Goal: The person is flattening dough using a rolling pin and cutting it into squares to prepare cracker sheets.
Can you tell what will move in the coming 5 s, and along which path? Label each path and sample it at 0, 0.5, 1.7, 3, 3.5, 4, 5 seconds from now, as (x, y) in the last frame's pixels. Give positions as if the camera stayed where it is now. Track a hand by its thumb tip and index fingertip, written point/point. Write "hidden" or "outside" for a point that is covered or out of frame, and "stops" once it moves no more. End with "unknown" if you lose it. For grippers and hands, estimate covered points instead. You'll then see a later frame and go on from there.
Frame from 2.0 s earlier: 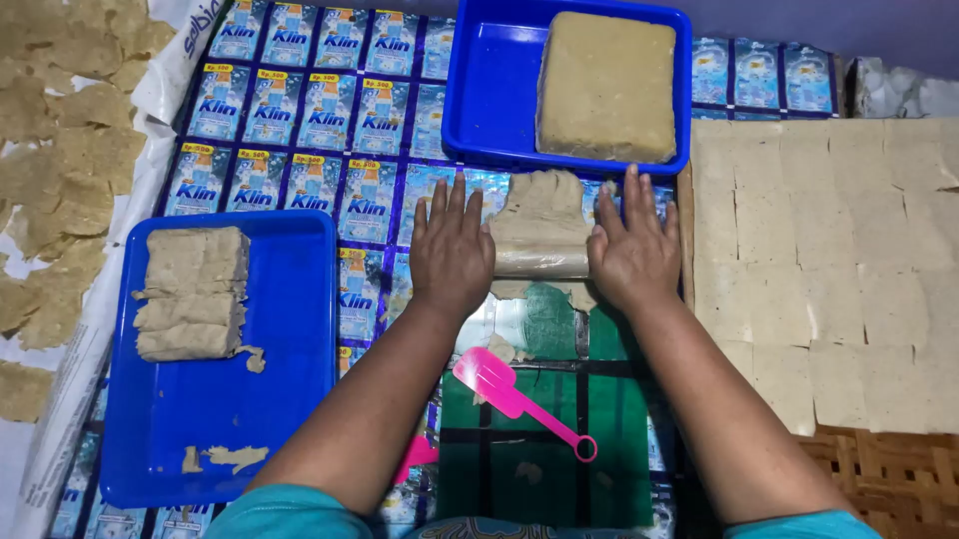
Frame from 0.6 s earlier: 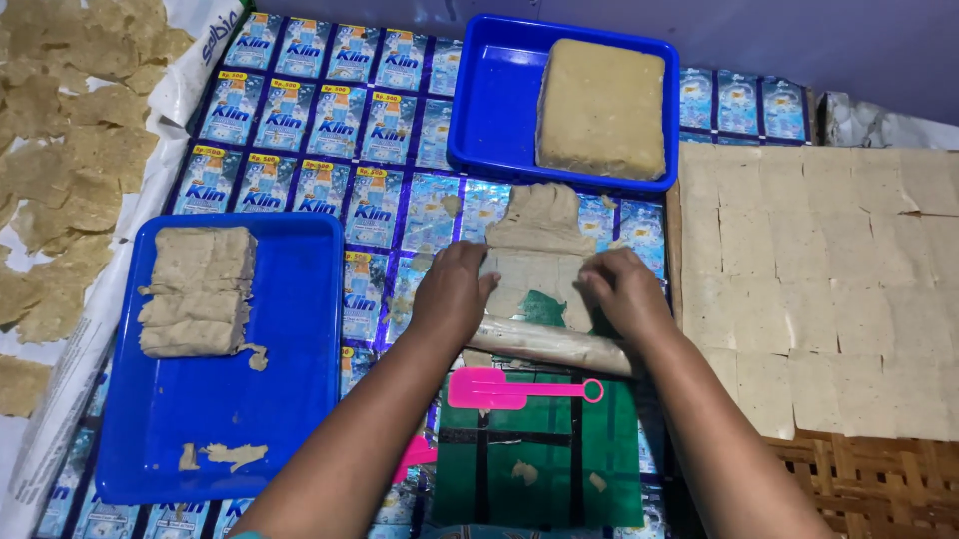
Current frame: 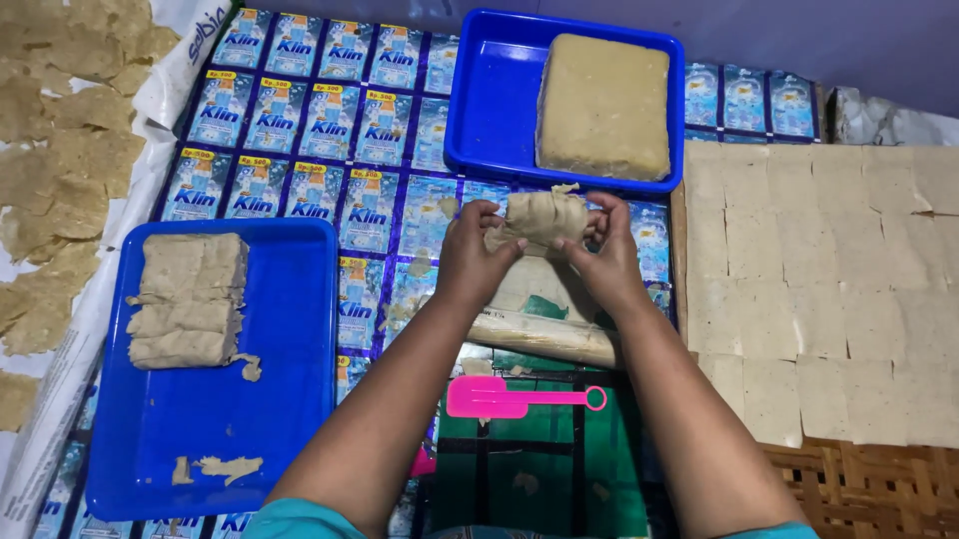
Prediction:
plastic-wrapped rolling pin: (530, 337) (530, 337) (543, 269) (533, 313) (532, 318) (535, 277) (525, 341)
partly flattened lump of dough: (542, 228) (550, 278) (537, 253) (532, 261) stops
left hand: (524, 247)/(496, 210) (538, 296)/(526, 278) (509, 287)/(497, 250) (485, 286)/(478, 247) (485, 291)/(474, 259) (474, 203)/(460, 176) (474, 353)/(462, 312)
right hand: (558, 243)/(594, 198) (572, 299)/(570, 271) (594, 238)/(609, 244) (579, 293)/(591, 251) (576, 294)/(593, 252) (580, 209)/(599, 162) (569, 354)/(595, 307)

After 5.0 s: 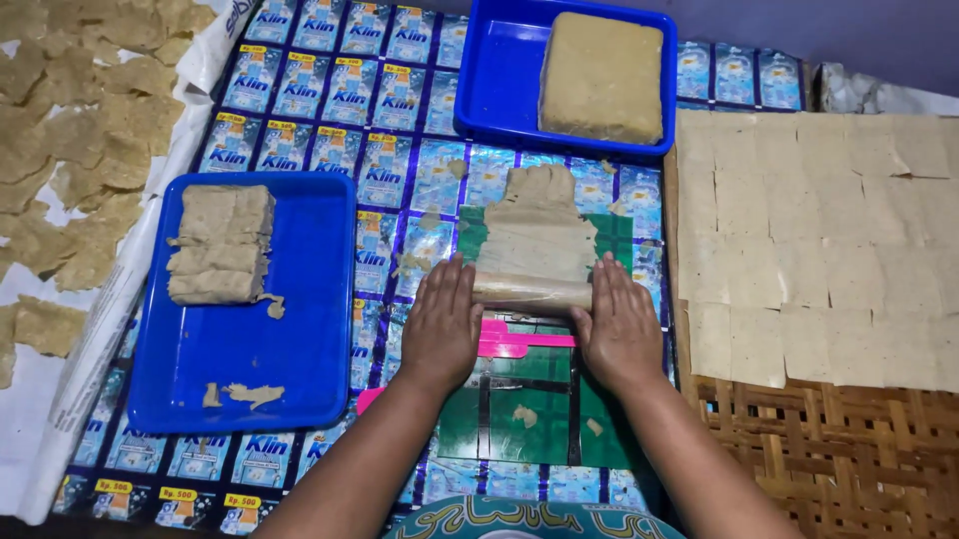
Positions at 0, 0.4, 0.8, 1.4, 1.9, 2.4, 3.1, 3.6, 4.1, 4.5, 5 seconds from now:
plastic-wrapped rolling pin: (530, 292) (538, 235) (537, 232) (528, 302) (465, 251) (442, 254) (445, 251) stops
pink spatula with ring handle: (517, 340) (517, 340) (517, 340) (517, 340) (501, 366) (598, 372) (585, 360) (587, 319) (592, 254) (560, 291) (517, 343)
left hand: (481, 307)/(471, 269) (490, 183)/(474, 145) (488, 186)/(476, 144) (492, 317)/(470, 273) (460, 324)/(427, 291) (452, 335)/(456, 300) (454, 331)/(460, 297) (456, 326)/(462, 292) stops
right hand: (572, 311)/(598, 266) (575, 183)/(593, 140) (574, 183)/(591, 139) (568, 339)/(591, 289) (516, 373)/(505, 356) (593, 394)/(605, 397) (579, 381)/(592, 378) (581, 336)/(593, 339) (588, 271)/(599, 273) (555, 312)/(569, 315) (513, 365)/(527, 364)

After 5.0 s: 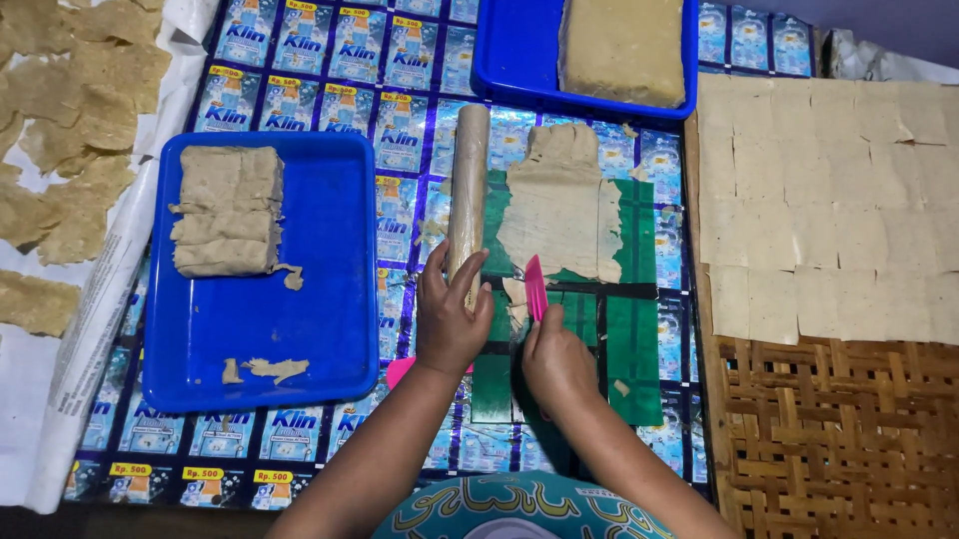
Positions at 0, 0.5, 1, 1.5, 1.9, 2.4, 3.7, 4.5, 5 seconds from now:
pink spatula with ring handle: (538, 302) (536, 264) (540, 204) (659, 211) (680, 211) (665, 198) (646, 213) (667, 244) (617, 240)
right hand: (532, 325)/(543, 325) (531, 285)/(540, 287) (535, 219)/(545, 223) (663, 221)/(674, 197) (685, 215)/(687, 212) (669, 202)/(671, 203) (650, 223)/(654, 224) (673, 252)/(675, 255) (619, 247)/(624, 248)

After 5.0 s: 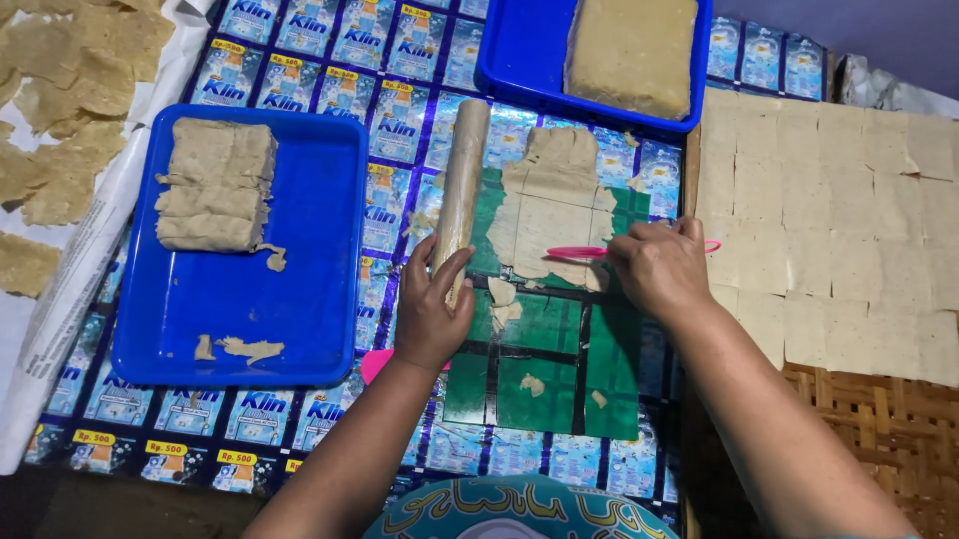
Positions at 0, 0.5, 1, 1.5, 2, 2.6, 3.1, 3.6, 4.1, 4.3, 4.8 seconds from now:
pink spatula with ring handle: (614, 252) (617, 248) (643, 311) (649, 230) (662, 274) (558, 312) (576, 288) (559, 294) (575, 263) (575, 261) (565, 282)
left hand: (465, 284)/(472, 251) (465, 285)/(472, 253) (461, 288)/(470, 255) (461, 291)/(469, 258) (462, 293)/(470, 259) stops
right hand: (616, 259)/(621, 260) (614, 261)/(607, 245) (643, 315)/(635, 305) (658, 232)/(651, 229) (667, 284)/(665, 280) (560, 321)/(561, 310) (591, 322)/(572, 291) (571, 303)/(558, 299) (577, 269)/(579, 266) (578, 269)/(579, 267) (571, 292)/(568, 293)

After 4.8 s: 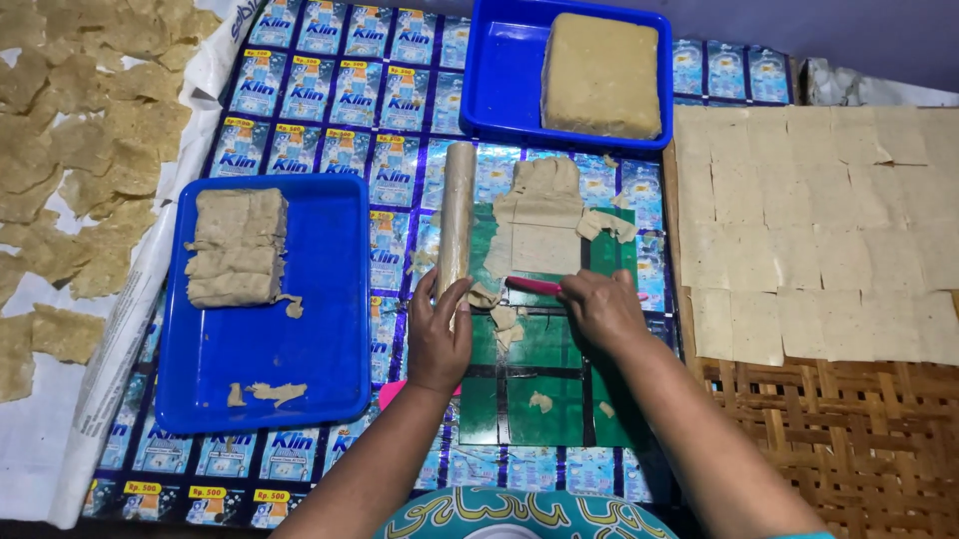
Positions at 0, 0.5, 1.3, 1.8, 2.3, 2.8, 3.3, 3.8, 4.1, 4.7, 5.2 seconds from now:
pink spatula with ring handle: (560, 289) (621, 309) (588, 276) (596, 280) (627, 319) (627, 319) (627, 319) (627, 319) (627, 319) (627, 319) (594, 305)
thin square of dough: (545, 249) (545, 249) (557, 247) (534, 247) (613, 289) (856, 413) outside outside outside outside outside
left hand: (463, 306)/(469, 281) (470, 314)/(471, 283) (539, 236)/(550, 236) (538, 237)/(533, 229) (604, 269)/(615, 267) (803, 381)/(801, 370) (845, 463)/(859, 412) (848, 459)/(858, 409) (846, 458)/(858, 409) (803, 446)/(824, 422) (533, 331)/(520, 293)
right hand: (568, 298)/(565, 299) (606, 315)/(602, 325) (582, 282)/(586, 286) (591, 309)/(600, 291) (694, 292)/(641, 276) (910, 424)/(897, 407) outside outside outside (931, 335)/(926, 322) (583, 324)/(604, 315)

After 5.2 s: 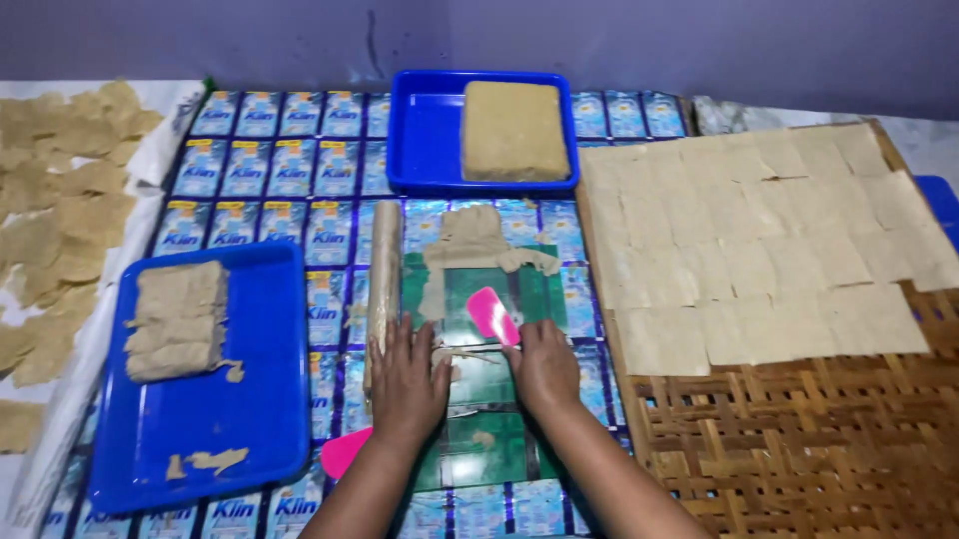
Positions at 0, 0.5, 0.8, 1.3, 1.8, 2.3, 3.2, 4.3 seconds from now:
plastic-wrapped rolling pin: (384, 296) (384, 296) (384, 296) (384, 296) (384, 296) (384, 296) (362, 278) (477, 238)
pink spatula with ring handle: (503, 329) (505, 323) (459, 289) (465, 384) (567, 296) (490, 271) (491, 263) (439, 377)
left hand: (447, 360)/(430, 325) (421, 361)/(402, 326) (423, 363)/(408, 330) (399, 337)/(414, 302) (457, 271)/(454, 243) (460, 280)/(449, 235) (377, 320)/(339, 275) (444, 220)/(428, 220)
right hand: (505, 350)/(524, 339) (518, 345)/(504, 338) (482, 305)/(459, 291) (495, 391)/(481, 383) (552, 305)/(563, 301) (497, 296)/(499, 268) (490, 271)/(499, 272) (510, 196)/(525, 215)

